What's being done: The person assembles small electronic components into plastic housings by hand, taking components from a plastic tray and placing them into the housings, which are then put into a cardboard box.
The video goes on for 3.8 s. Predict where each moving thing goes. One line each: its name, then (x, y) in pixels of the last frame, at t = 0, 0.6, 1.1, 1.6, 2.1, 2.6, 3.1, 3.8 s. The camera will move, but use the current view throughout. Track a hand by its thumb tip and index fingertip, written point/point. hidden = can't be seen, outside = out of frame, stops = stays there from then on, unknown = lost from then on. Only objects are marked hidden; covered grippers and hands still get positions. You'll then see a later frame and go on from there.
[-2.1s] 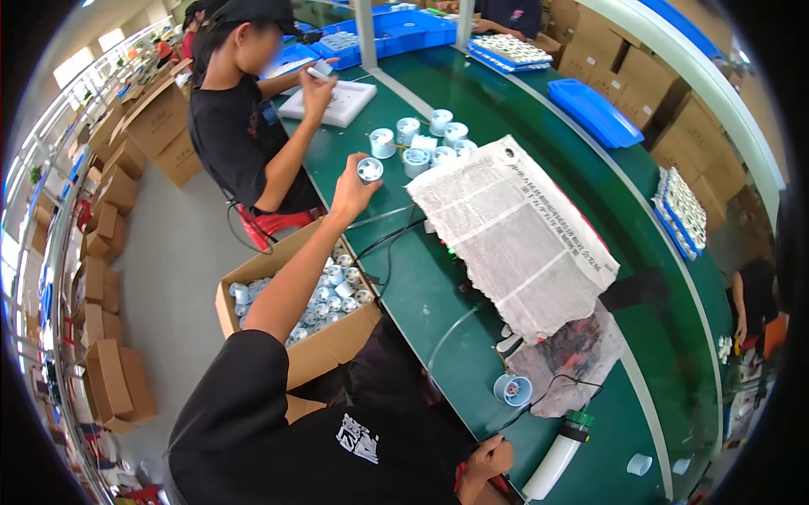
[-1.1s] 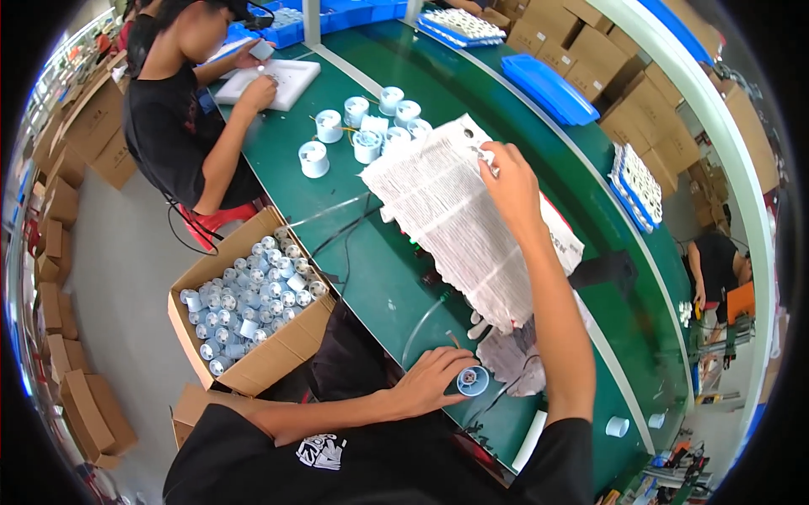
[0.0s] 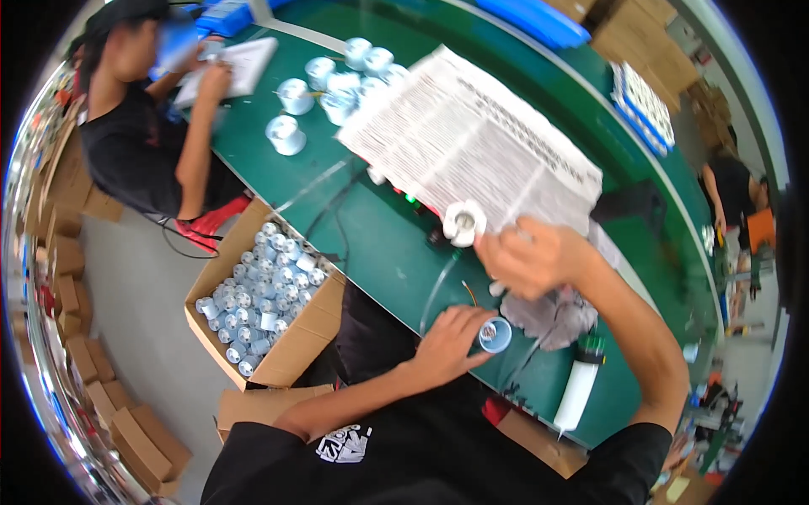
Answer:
light blue plastic housing: (494, 333) (493, 344) (490, 342) (488, 342) (480, 347) (284, 146) (289, 138) (289, 138)
white fan impeller: (464, 222) (503, 346) (496, 341) (499, 339) (480, 346) (283, 142) (286, 131) (286, 131)
printed newspaper sheet: (470, 151) (470, 151) (470, 151) (470, 151) (470, 151) (470, 151) (481, 160) (624, 121)
left hand: (487, 353)/(491, 313) (482, 360)/(498, 319) (481, 357)/(496, 318) (479, 358)/(496, 318) (477, 366)/(482, 332) (297, 161)/(272, 132) (382, 270)/(383, 258) (417, 295)/(426, 293)
right hand: (497, 248)/(484, 236) (514, 359)/(512, 357) (509, 351)/(518, 341) (500, 347)/(502, 350) (562, 383)/(539, 398) (547, 371)/(526, 386) (561, 234)/(556, 253) (713, 217)/(705, 198)

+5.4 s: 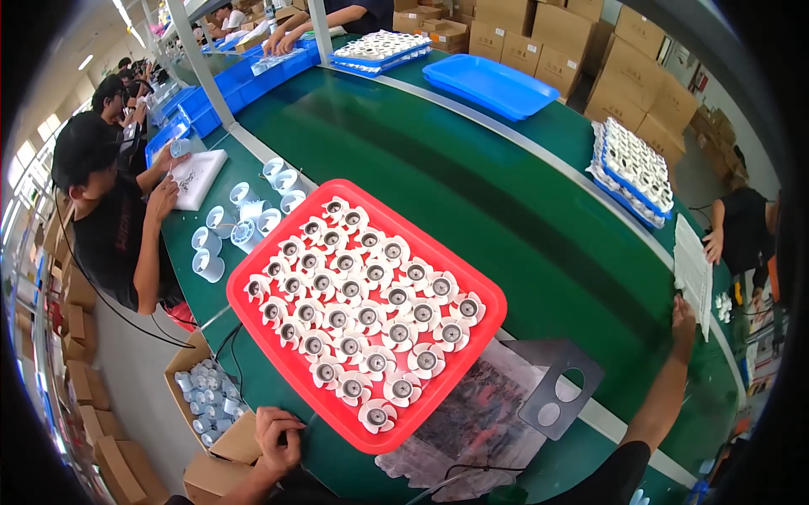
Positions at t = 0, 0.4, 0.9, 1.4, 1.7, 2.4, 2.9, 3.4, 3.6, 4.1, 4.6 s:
printed newspaper sheet: (691, 271) (675, 267) stops
light blue plastic housing: outside outside outside (639, 494) (635, 495) (363, 476) (365, 477) (376, 479) stops
light blue plastic housing: (623, 498) (623, 498) (623, 498) (623, 498) (622, 494) (400, 482) (400, 474) stops
right hand: (683, 301)/(678, 297) (670, 334)/(667, 332) (521, 502)/outside (648, 484)/(650, 492) (640, 487)/(642, 494) (393, 487)/(411, 493) outside outside outside outside/(527, 488) outside/(526, 491)

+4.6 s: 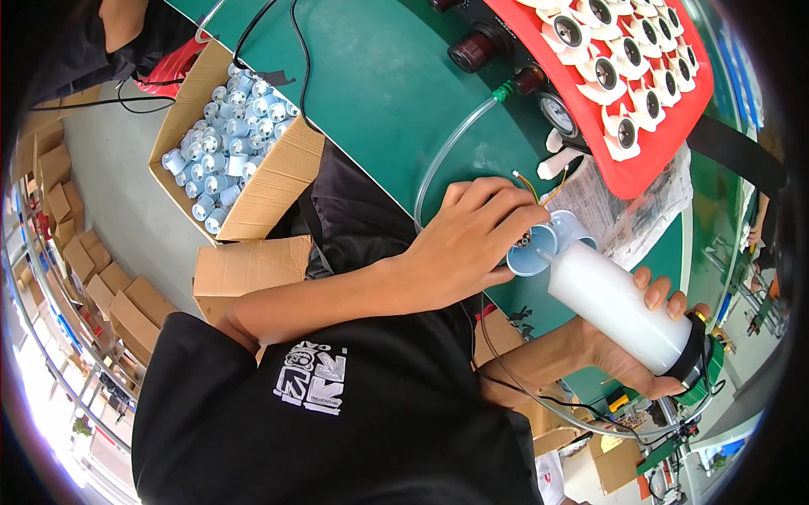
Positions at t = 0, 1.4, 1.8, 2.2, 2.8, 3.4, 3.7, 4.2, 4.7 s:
light blue plastic housing: (531, 249) (562, 224) (562, 224) (562, 224) (562, 224) (518, 232) (513, 218) (523, 211) (521, 215)
light blue plastic housing: (570, 231) (575, 255) (575, 255) (575, 253) stops
white dispenser syringe with green cap: (626, 313) (642, 327) (639, 324) (640, 322) (638, 321) (636, 356) (613, 311) (603, 325) (592, 339)
left hand: (504, 271)/(546, 222) (545, 277)/(588, 228) (549, 275)/(584, 236) (548, 273)/(583, 234) (548, 273)/(583, 232) (502, 257)/(547, 197) (502, 246)/(535, 178) (513, 238)/(540, 171) (509, 239)/(539, 172)
right hand: (666, 410)/(702, 302) (666, 406)/(695, 329) (664, 400)/(692, 325) (664, 399)/(692, 326) (661, 401)/(691, 327) (625, 340)/(644, 354) (588, 308)/(632, 311) (523, 22)/outside outside

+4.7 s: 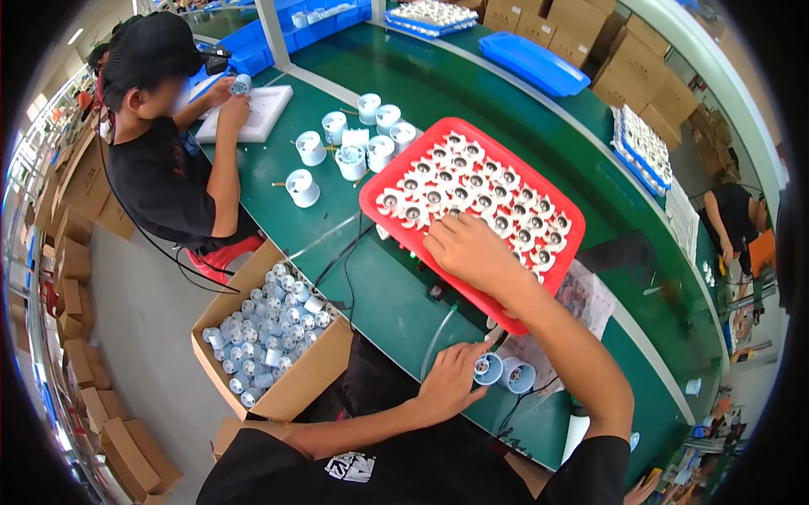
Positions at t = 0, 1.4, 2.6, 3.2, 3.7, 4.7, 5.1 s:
light blue plastic housing: (487, 369) (472, 381) (476, 385) (477, 393) (400, 296) (290, 167) (290, 167)
white fan impeller: (436, 223) (479, 381) (491, 386) (486, 391) (400, 299) (293, 165) (293, 165)
white fan impeller: hidden (535, 277) (535, 277) (535, 277) (535, 277) (535, 277) (533, 258)
left hand: (484, 386)/(488, 339) (457, 393)/(485, 360) (462, 397)/(490, 361) (463, 404)/(487, 367) (412, 316)/(393, 285) (502, 405)/(509, 358) (499, 393)/(511, 358)
right hand: (445, 249)/(443, 245) (477, 396)/(475, 398) (494, 399)/(497, 386) (486, 403)/(490, 407) (534, 422)/(512, 436) (529, 305)/(527, 291) (518, 281)/(519, 280)

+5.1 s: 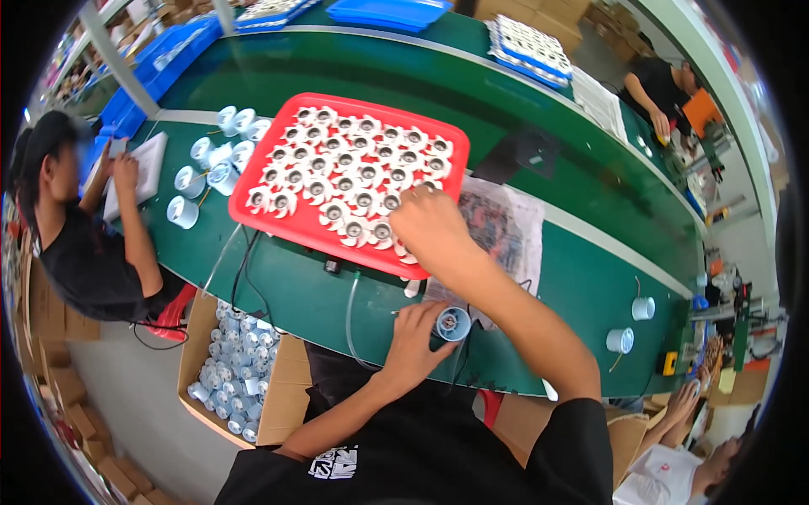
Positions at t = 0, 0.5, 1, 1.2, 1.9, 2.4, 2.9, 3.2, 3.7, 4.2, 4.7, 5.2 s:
light blue plastic housing: (453, 324) (435, 334) (429, 329) (433, 334) (422, 340) (431, 344) (201, 248) (192, 208) (207, 206) stops
white fan impeller: (421, 198) (424, 253) (428, 317) (432, 334) (423, 341) (432, 345) (197, 249) hidden hidden hidden hidden hidden
light blue plastic housing: (619, 340) (619, 340) (619, 340) (619, 340) (619, 340) (619, 340) (619, 340) (619, 340) (619, 340) (617, 328) (612, 311) (610, 320)
left hand: (451, 343)/(446, 305) (448, 353)/(430, 314) (440, 348)/(424, 308) (437, 355)/(432, 309) (424, 361)/(424, 315) (436, 365)/(432, 325) (230, 248)/(187, 233) (204, 218)/(199, 199) (329, 310)/(334, 308) (322, 309)/(326, 311) (329, 315)/(333, 319) (320, 313)/(326, 316)
right hand: (415, 227)/(415, 225) (424, 275)/(419, 267) (443, 321)/(444, 318) (448, 337)/(449, 337) (436, 344)/(439, 336) (488, 350)/(490, 369) (503, 348)/(489, 367) (489, 351)/(484, 366) (637, 332)/(645, 332) (613, 326)/(633, 315) (598, 317)/(624, 304) (643, 310)/(650, 302)

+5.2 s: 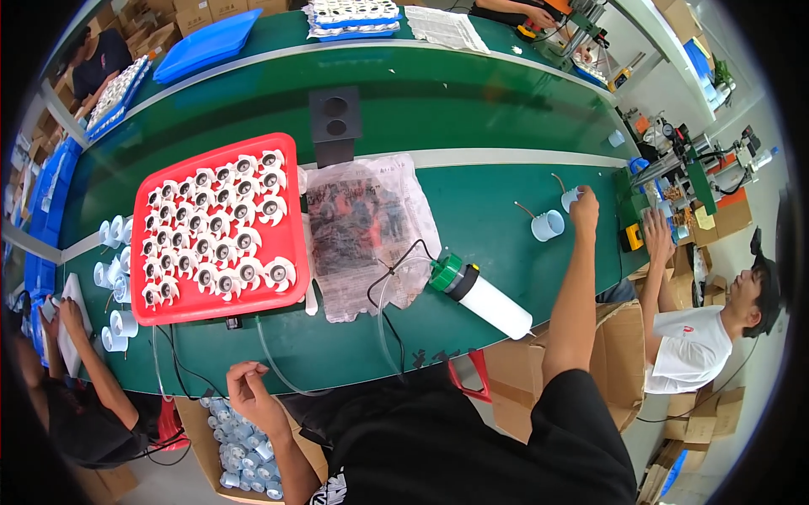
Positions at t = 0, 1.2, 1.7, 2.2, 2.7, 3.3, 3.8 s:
light blue plastic housing: (547, 225) (566, 254) (570, 258) (570, 258) (570, 258) (565, 249) (321, 366)
light blue plastic housing: (573, 199) (555, 212) (555, 212) (555, 212) (550, 232) (557, 236) (310, 329)
light blue plastic housing: hidden (586, 226) (583, 227) (564, 220) (560, 237) (569, 223) (354, 329)
left hand: (249, 369)/(254, 368) (258, 372)/(264, 371) (242, 372)/(249, 372) (325, 376)/(335, 378) (325, 374)/(335, 374) (368, 374)/(377, 372) (338, 385)/(290, 367)
right hand: (577, 200)/(581, 189) (580, 257)/(587, 257) (582, 219)/(589, 211) (564, 209)/(570, 203) (559, 229)/(562, 218) (576, 237)/(571, 220) (352, 363)/(316, 347)

